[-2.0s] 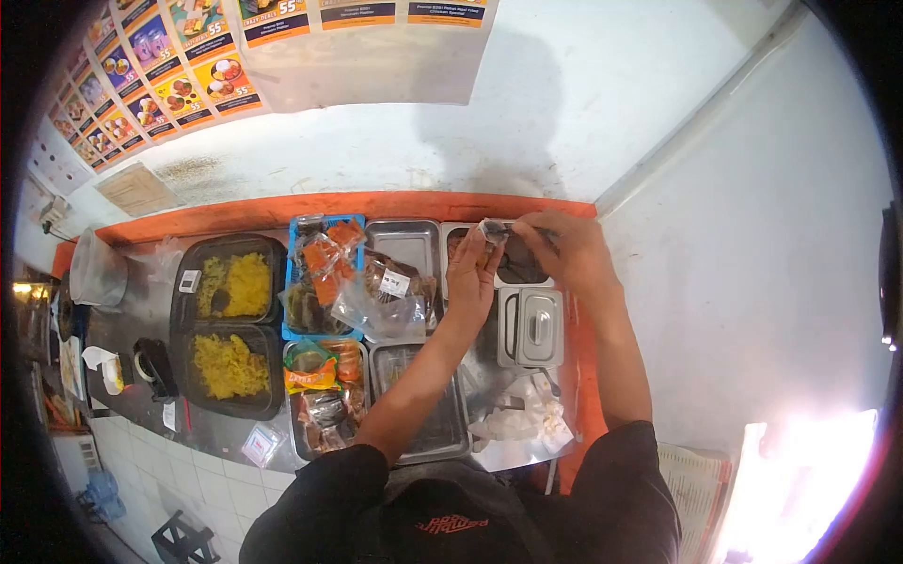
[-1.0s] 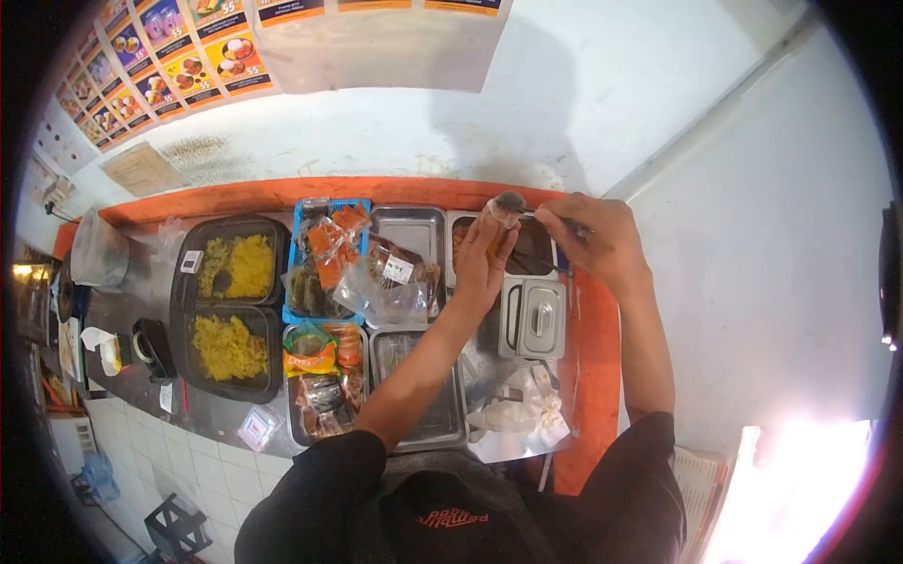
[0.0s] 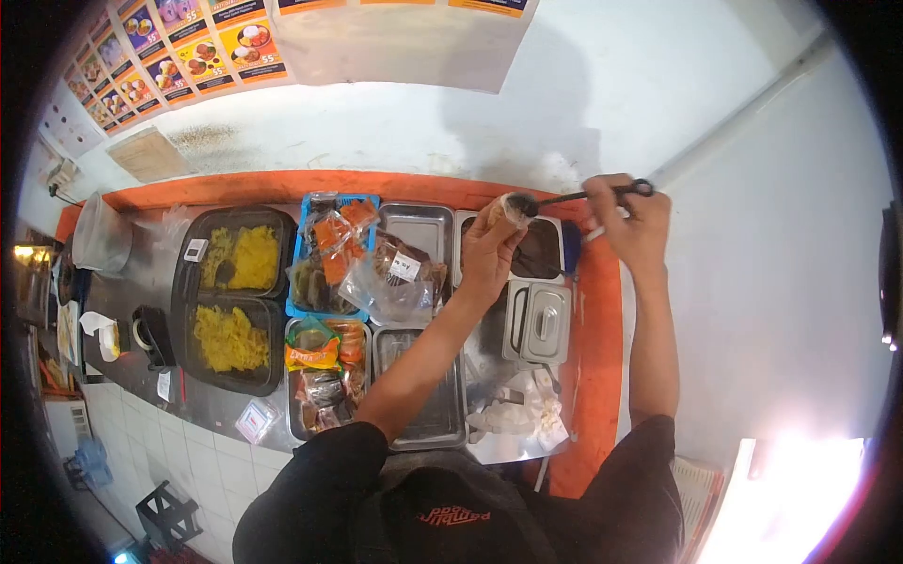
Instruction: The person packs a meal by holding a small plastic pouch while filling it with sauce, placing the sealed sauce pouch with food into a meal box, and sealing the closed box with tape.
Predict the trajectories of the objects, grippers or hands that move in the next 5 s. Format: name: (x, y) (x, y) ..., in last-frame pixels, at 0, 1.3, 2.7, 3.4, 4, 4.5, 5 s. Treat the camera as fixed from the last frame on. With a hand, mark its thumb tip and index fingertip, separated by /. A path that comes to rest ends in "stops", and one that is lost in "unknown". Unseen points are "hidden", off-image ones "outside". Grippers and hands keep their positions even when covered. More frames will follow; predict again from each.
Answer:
small clear plastic sauce pouch: (506, 220) (460, 242) (421, 315) (396, 345) (268, 428) (113, 453) hidden
black long-handled spoon: (576, 196) (509, 206) (509, 206) (509, 206) (509, 206) hidden hidden
left hand: (509, 219)/(506, 200) (460, 244)/(457, 228) (408, 313)/(410, 314) (384, 331)/(375, 330) (246, 418)/(239, 408) (96, 446)/(99, 441) unknown
right hand: (585, 187)/(582, 193) (484, 240)/(475, 234) (429, 310)/(433, 301) (402, 364)/(399, 329) (268, 413)/(270, 400) (103, 442)/(107, 434) unknown

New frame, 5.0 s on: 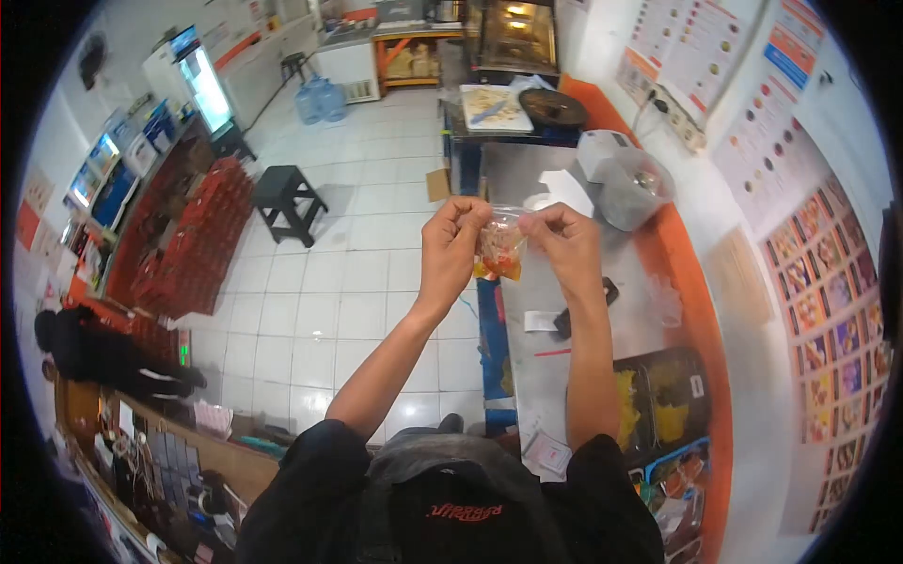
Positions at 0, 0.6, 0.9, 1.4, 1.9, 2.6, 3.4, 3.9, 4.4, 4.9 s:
small clear plastic sauce pouch: (499, 247) (458, 204) (434, 167) (416, 114) (475, 100) (563, 117) (575, 105) (583, 95) (585, 98) (586, 103)
left hand: (484, 207)/(488, 213) (453, 181)/(456, 185) (431, 153)/(433, 155) (413, 108)/(416, 109) (468, 93)/(470, 92) (562, 111)/(565, 110) (577, 100)/(579, 98) (585, 94)/(589, 94) (590, 101)/(593, 101) (591, 105)/(593, 107)
right hand: (524, 219)/(527, 222) (472, 188)/(472, 189) (442, 155)/(442, 157) (418, 107)/(419, 107) (479, 98)/(482, 101) (569, 115)/(571, 118) (582, 104)/(583, 107) (591, 93)/(595, 94) (594, 95)/(597, 92) (595, 103)/(599, 99)

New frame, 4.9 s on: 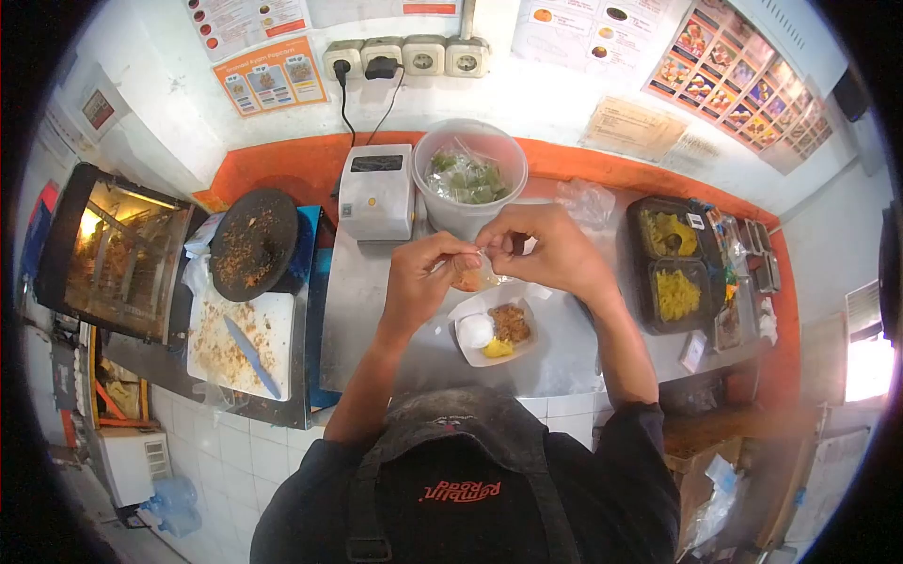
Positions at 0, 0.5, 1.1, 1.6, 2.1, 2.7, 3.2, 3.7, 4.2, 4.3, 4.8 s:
small clear plastic sauce pouch: (474, 274) (484, 279) (477, 276) (494, 299) (518, 303) (547, 286) (538, 287) (541, 328) (517, 354) (516, 359) (496, 434)
left hand: (472, 258)/(474, 254) (478, 260)/(478, 259) (471, 260)/(471, 260) (487, 278)/(488, 273) (510, 280)/(508, 276) (541, 266)/(541, 256) (562, 310)/(545, 281) (546, 324)/(540, 314) (509, 347)/(514, 347) (513, 350)/(517, 350) (501, 443)/(509, 432)
right hand: (497, 257)/(484, 239) (512, 228)/(508, 221) (488, 264)/(490, 256) (529, 276)/(532, 275) (537, 290)/(544, 299) (562, 302)/(560, 288) (567, 297)/(562, 286) (566, 317)/(563, 314) (544, 344)/(548, 336) (542, 348)/(544, 339) (526, 437)/(533, 427)

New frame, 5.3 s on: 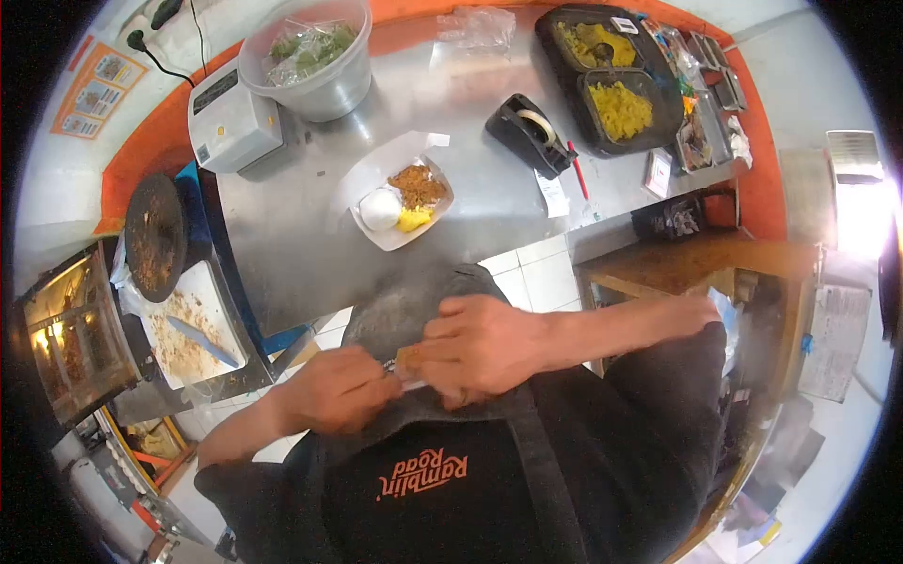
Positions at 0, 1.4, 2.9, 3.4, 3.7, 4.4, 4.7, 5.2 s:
small clear plastic sauce pouch: (404, 369) hidden (413, 242) (413, 242) (413, 242) (413, 242) (413, 242) hidden
red and white meal box: (398, 196) (409, 200) (405, 217) (404, 219) (405, 219) (402, 221) (404, 225) (411, 233)
left hand: (381, 396)/(396, 386) (396, 247)/(401, 226) (356, 217)/(356, 218) (362, 226)/(353, 215) (380, 244)/(358, 211) (351, 244)/(350, 222) (368, 249)/(358, 227) (385, 262)/(369, 244)
right hand: (443, 391)/(437, 375) (450, 208)/(430, 192) (452, 187)/(454, 192) (442, 187)/(446, 199) (443, 194)/(445, 200) (447, 191)/(443, 197) (443, 193)/(442, 197) (447, 212)/(438, 197)

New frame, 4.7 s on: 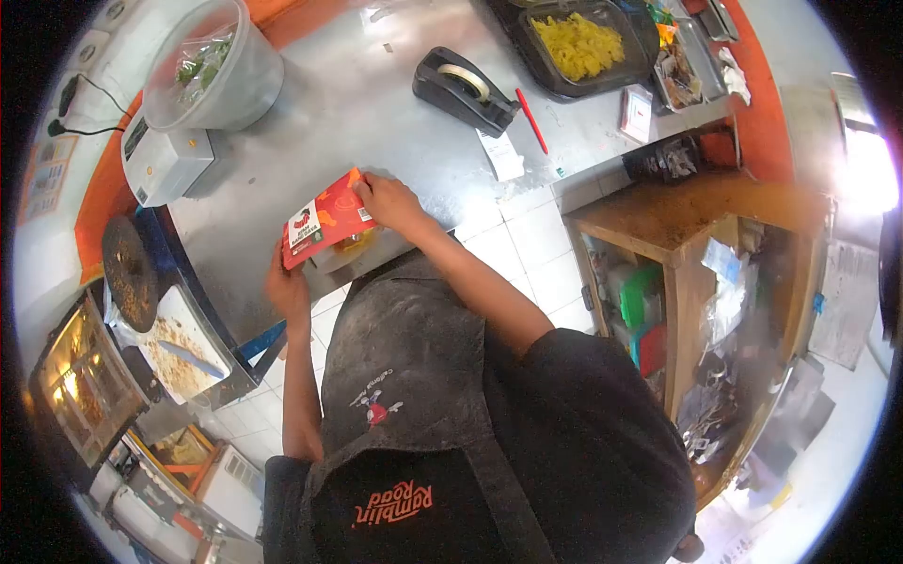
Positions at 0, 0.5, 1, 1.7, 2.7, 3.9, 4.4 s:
red and white meal box: (329, 223) (339, 228) (337, 233) (329, 234) (326, 226) (350, 190) (410, 182)
white paper receipt: (501, 154) (501, 154) (501, 154) (501, 154) (501, 154) (518, 135) (418, 202)
left hand: (294, 256)/(280, 236) (314, 266)/(297, 249) (316, 274)/(285, 252) (324, 263)/(286, 246) (325, 263)/(307, 235) (353, 228)/(342, 209) (406, 220)/(396, 198)
right hand: (358, 182)/(364, 183) (368, 201)/(359, 185) (361, 241)/(345, 190) (352, 228)/(345, 181) (368, 237)/(339, 218) (501, 164)/(519, 147) (434, 200)/(434, 197)

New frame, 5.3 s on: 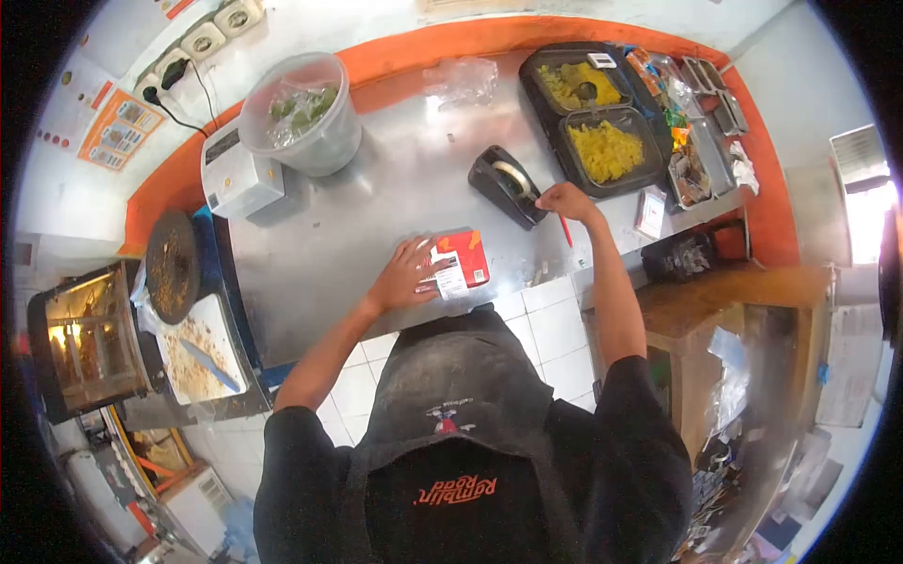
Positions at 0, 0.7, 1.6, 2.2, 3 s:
red and white meal box: (451, 262) (447, 261) (443, 261) (433, 263) (401, 302)
strip of clear tape: (533, 199) (543, 209) (542, 212) (440, 257) hidden
left hand: (433, 291)/(448, 259) (435, 292)/(443, 262) (428, 291)/(443, 277) (419, 292)/(436, 278) (395, 344)/(394, 327)
right hand: (536, 204)/(541, 205) (552, 216)/(553, 223) (551, 217)/(551, 223) (439, 253)/(447, 245) (354, 293)/(360, 295)

